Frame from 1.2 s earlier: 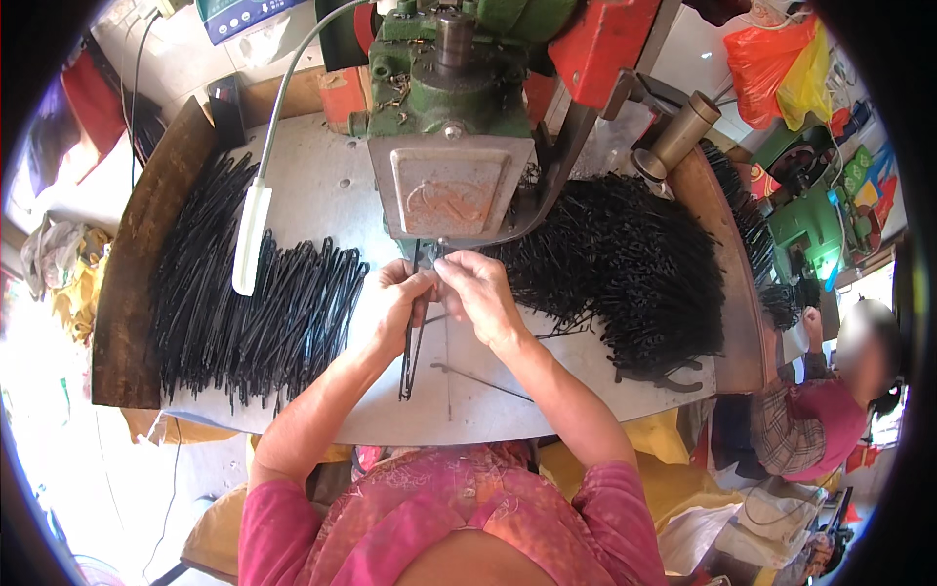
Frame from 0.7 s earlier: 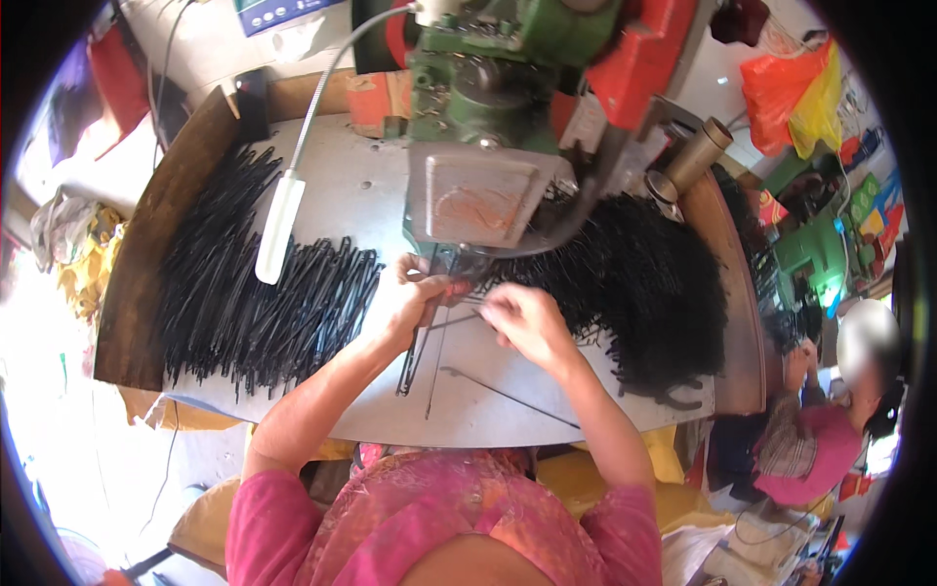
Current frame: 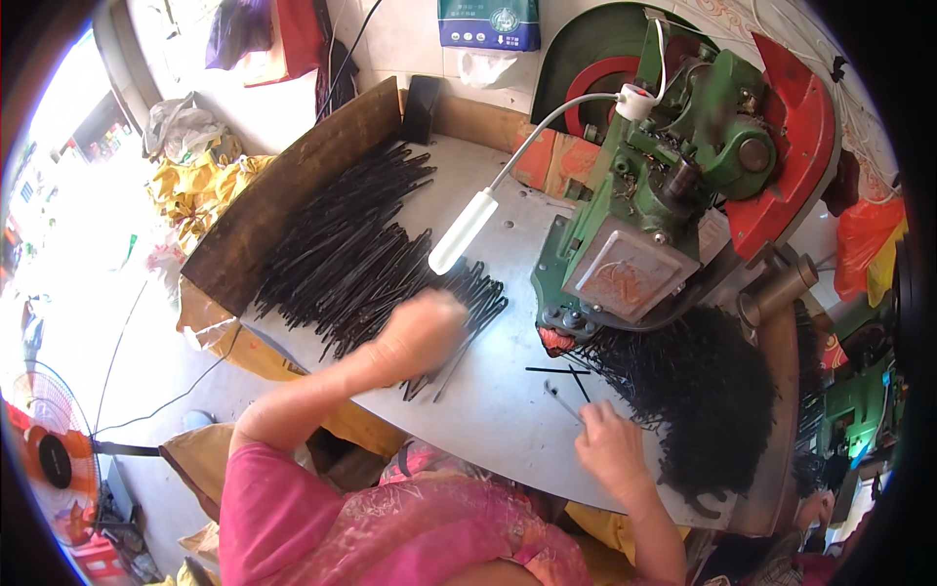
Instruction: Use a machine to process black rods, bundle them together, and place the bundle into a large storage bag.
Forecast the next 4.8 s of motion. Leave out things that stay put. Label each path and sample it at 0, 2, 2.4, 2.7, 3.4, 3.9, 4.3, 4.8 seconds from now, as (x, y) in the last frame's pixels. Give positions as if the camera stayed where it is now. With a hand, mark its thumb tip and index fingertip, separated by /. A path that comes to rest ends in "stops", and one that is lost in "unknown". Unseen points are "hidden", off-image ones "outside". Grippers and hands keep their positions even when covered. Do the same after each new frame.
black-handled pliers: (698, 504) (696, 520) (739, 562) (699, 516) (674, 481) (666, 466) (663, 468) (649, 479)
thin black rod: (571, 410) (705, 500) (688, 488) (676, 481) (687, 448) (685, 436) (683, 439) (673, 467)
left hand: (459, 335)/(459, 322) (648, 464)/(648, 468) (625, 454)/(632, 453) (613, 451)/(619, 448) (619, 438)/(627, 433) (622, 444)/(626, 439) (621, 448)/(626, 444) (609, 455)/(617, 450)
right hand: (591, 433)/(589, 422) (689, 523)/(700, 504) (701, 537)/(709, 507) (666, 512)/(668, 502) (663, 500)/(679, 469) (667, 492)/(691, 450) (666, 494)/(688, 456) (645, 491)/(668, 468)

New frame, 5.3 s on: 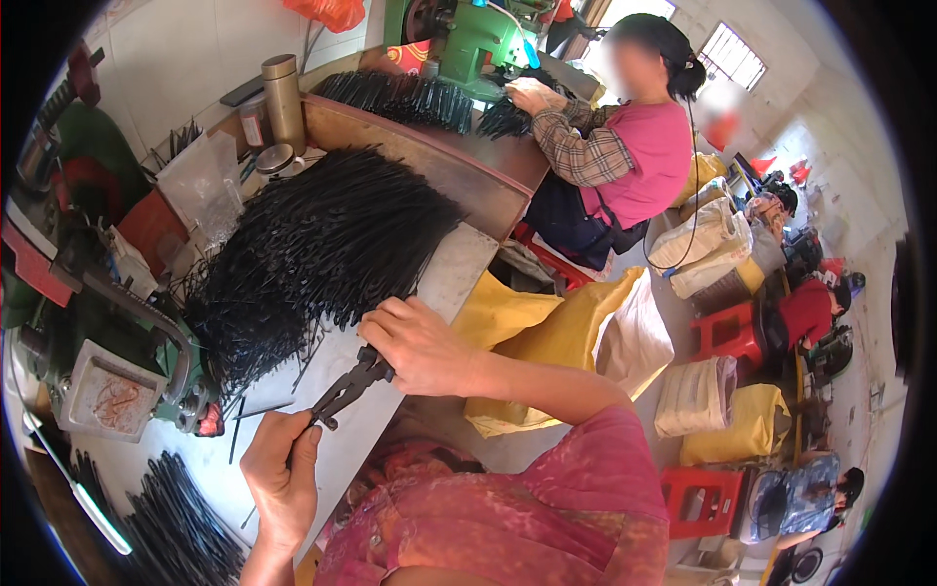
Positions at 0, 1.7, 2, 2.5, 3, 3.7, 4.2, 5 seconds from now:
black-handled pliers: (363, 375) (369, 352) (367, 352) (383, 397) (349, 390) (371, 377) hidden hidden
thin black rod: (286, 461) hidden (290, 459) (258, 429) (224, 378) hidden hidden hidden
right hand: (395, 362)/(375, 337) (388, 352)/(365, 329) (382, 351)/(362, 328) (395, 398)/(393, 384) (355, 398)/(340, 365) (332, 298)/(318, 285) (224, 522)/(195, 515) (91, 448)/(83, 413)

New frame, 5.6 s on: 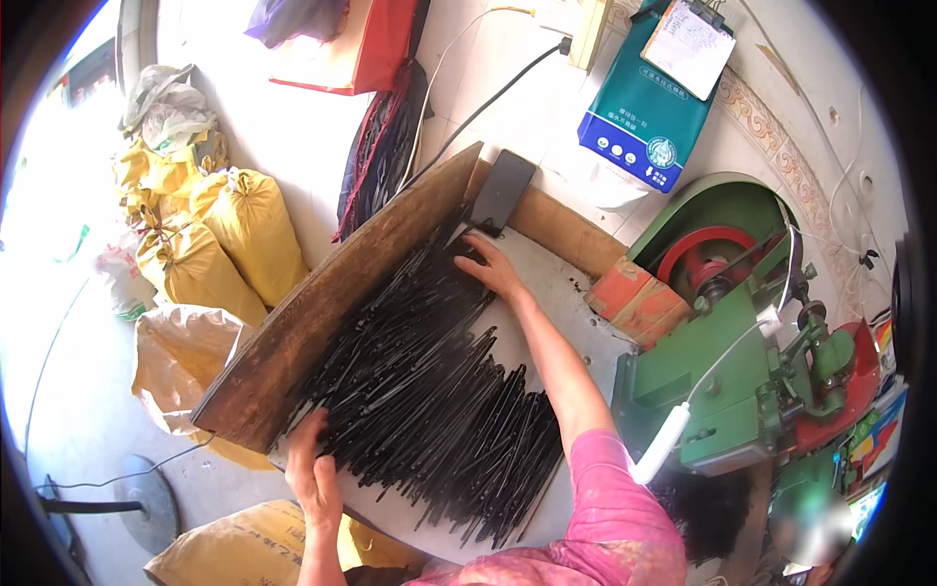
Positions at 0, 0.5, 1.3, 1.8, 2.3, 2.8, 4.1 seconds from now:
large bundle of black rods: (425, 396) (418, 405) (422, 416) (422, 412) (412, 420) (418, 419) (445, 436)
left hand: (326, 459)/(314, 418) (317, 448)/(294, 410) (284, 453)/(273, 416) (284, 453)/(270, 420) (292, 455)/(269, 418) (286, 445)/(267, 416) (367, 479)/(325, 459)
right hand: (459, 260)/(465, 237) (441, 320)/(428, 297) (389, 331)/(385, 307) (468, 253)/(465, 241) (425, 257)/(414, 255) (482, 278)/(456, 272) (558, 429)/(572, 419)

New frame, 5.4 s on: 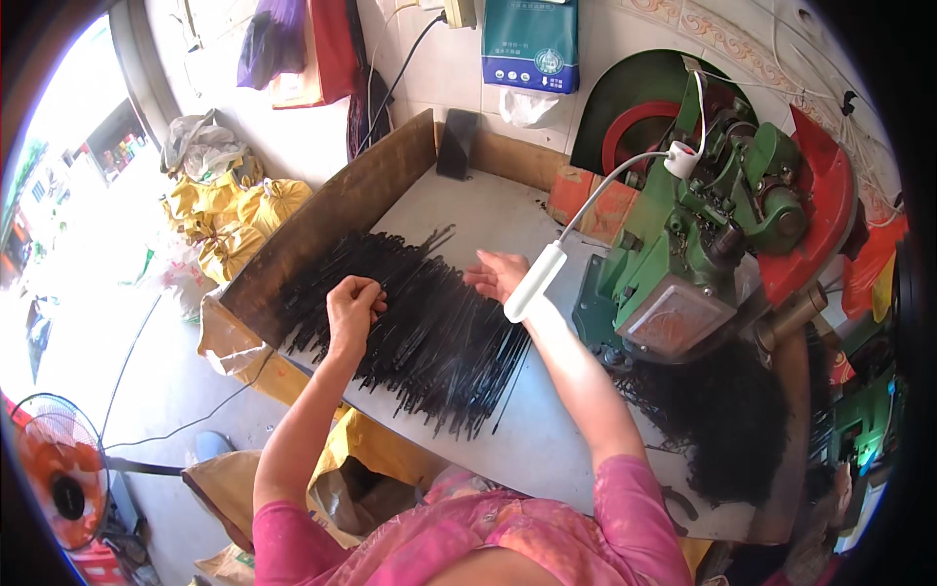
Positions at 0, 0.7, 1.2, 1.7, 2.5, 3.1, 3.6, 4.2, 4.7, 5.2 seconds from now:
large bundle of black rods: (417, 330) (418, 328) (410, 327) (408, 327) (420, 331) (432, 345) (433, 345) (443, 346) stops
thin black rod: (433, 246) (438, 254) (472, 245) hidden hidden hidden hidden hidden hidden hidden
left hand: (375, 284)/(377, 286) (400, 291)/(399, 278) (395, 291)/(394, 286) (389, 277)/(383, 266) (381, 267)/(349, 286) (397, 278)/(361, 293) (391, 277)/(365, 294) (431, 289)/(401, 300) (447, 296)/(424, 312) (418, 326)/(437, 351)
right hand: (481, 250)/(477, 255) (457, 224)/(450, 227) (506, 221)/(502, 223) (473, 267)/(476, 272) (495, 353)/(522, 368) (495, 349)/(517, 370) (497, 347)/(515, 365) (501, 329)/(516, 353) (491, 324)/(499, 338) (458, 329)/(470, 337)

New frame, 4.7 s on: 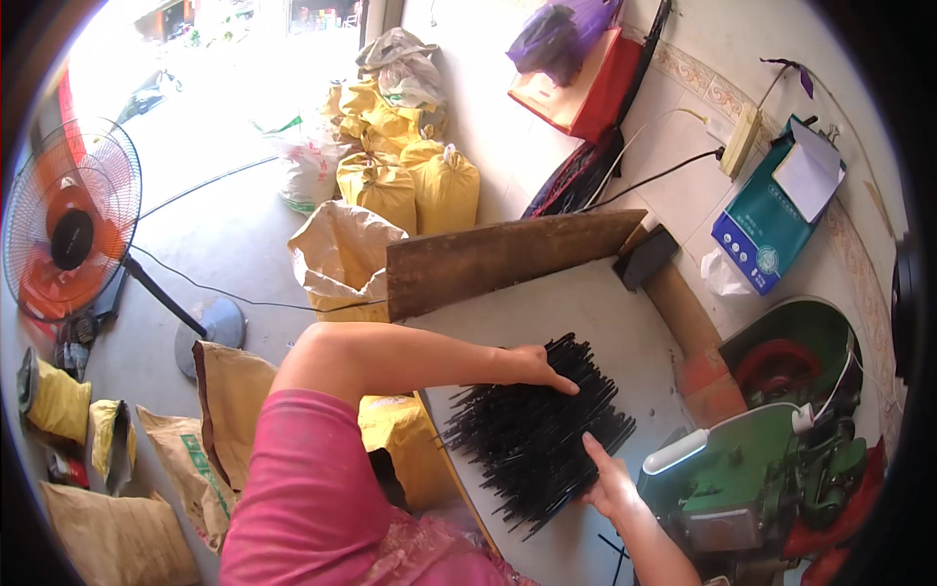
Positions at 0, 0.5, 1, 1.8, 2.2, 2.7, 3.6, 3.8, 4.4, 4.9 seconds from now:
large bundle of black rods: (539, 429) (543, 435) (531, 444) (497, 462) (477, 413) (473, 364) (533, 485) (526, 522) outside outside
left hand: (575, 391)/(538, 383) (548, 405)/(538, 430) (503, 407)/(521, 423) (446, 444)/(473, 452) (433, 393)/(465, 396) (437, 319)/(466, 331) (526, 427)/(540, 438) (521, 467)/(531, 474) outside/(593, 583) outside
right hand: (592, 438)/(579, 446) (573, 428)/(564, 433) (572, 440)/(559, 426) (549, 485)/(528, 447) (517, 402)/(498, 387) (502, 322)/(489, 341) (574, 491)/(584, 459) (565, 538)/(576, 508) outside outside

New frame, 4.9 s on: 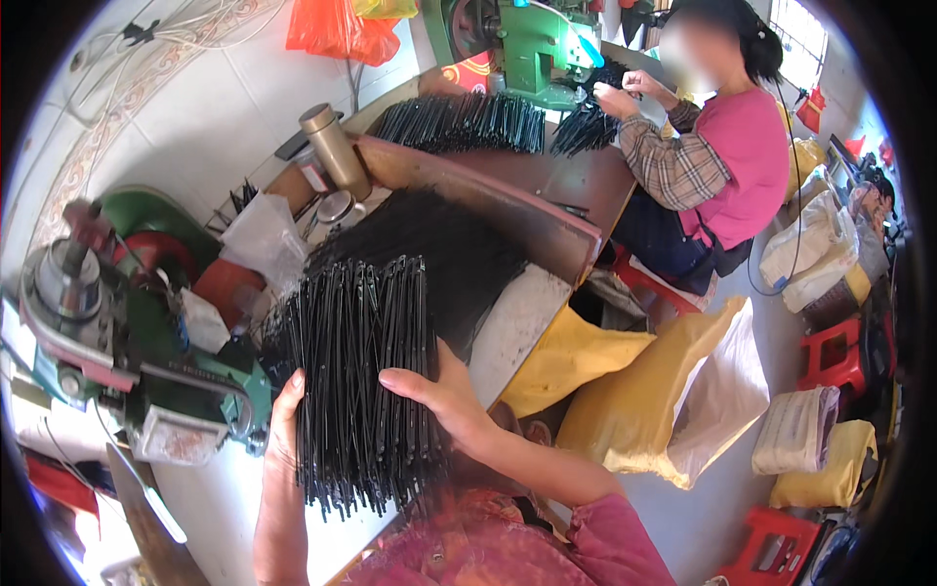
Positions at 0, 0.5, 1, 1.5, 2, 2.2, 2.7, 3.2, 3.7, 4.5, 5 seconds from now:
large bundle of black rods: (366, 384) (368, 323) (493, 334) (561, 296) (545, 269) (538, 266) (707, 330) (803, 533) hidden hidden hidden
left hand: (298, 373)/(339, 360) (309, 312)/(350, 311) (435, 344)/(460, 339) (497, 288)/(528, 307) unknown
right hand: (389, 376)/(402, 337) (393, 302)/(417, 276) (538, 333)/(530, 282) (634, 283)/(602, 253) (578, 275)/(555, 253) (569, 266)/(550, 256) (735, 347)/(724, 325) (802, 557)/(800, 527) unknown

